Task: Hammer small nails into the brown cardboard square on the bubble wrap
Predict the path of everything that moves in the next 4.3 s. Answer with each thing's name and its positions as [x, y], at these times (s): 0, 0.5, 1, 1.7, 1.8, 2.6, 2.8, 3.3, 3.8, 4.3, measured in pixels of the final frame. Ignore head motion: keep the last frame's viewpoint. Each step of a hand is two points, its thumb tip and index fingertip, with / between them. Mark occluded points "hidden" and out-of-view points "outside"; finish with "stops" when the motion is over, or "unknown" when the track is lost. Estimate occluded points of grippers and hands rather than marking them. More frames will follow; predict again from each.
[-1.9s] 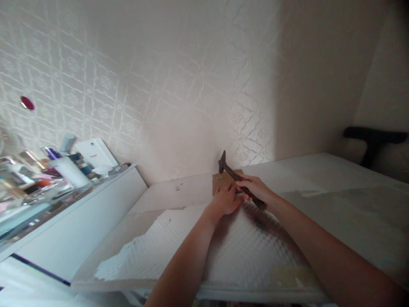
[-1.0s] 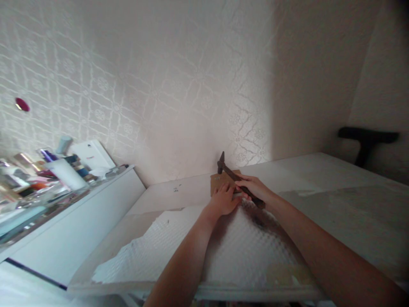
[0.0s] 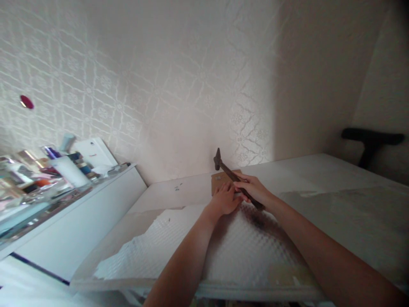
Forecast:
dark hammer with wooden handle: [234, 177] [234, 182] [234, 179] [235, 177] [237, 177] [236, 179] [234, 178] [232, 178] [240, 166] [255, 177]
right hand: [234, 185]/[229, 174] [234, 187]/[227, 176] [234, 187]/[228, 175] [236, 184]/[230, 175] [236, 183]/[231, 174] [237, 186]/[230, 176] [236, 186]/[229, 175] [234, 187]/[227, 174] [241, 175]/[240, 160] [258, 185]/[259, 180]

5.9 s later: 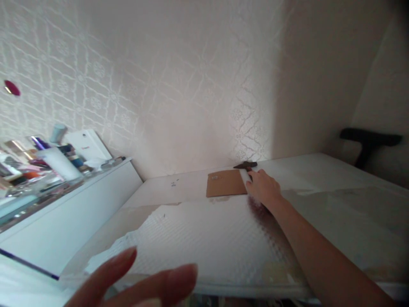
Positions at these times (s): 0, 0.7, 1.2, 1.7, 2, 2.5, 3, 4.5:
brown cardboard square: [226, 182] [224, 183] [220, 184] [221, 183] [220, 183] [220, 188] [219, 190] [221, 186]
small metal nail: hidden hidden hidden hidden [179, 170] [211, 178] [211, 180] [208, 182]
right hand: [249, 182]/[249, 176] [228, 195]/[229, 187] [226, 198]/[226, 187] [226, 199]/[226, 187] [227, 197]/[226, 189] [227, 195]/[228, 198] [228, 195]/[228, 199] [253, 180]/[254, 173]

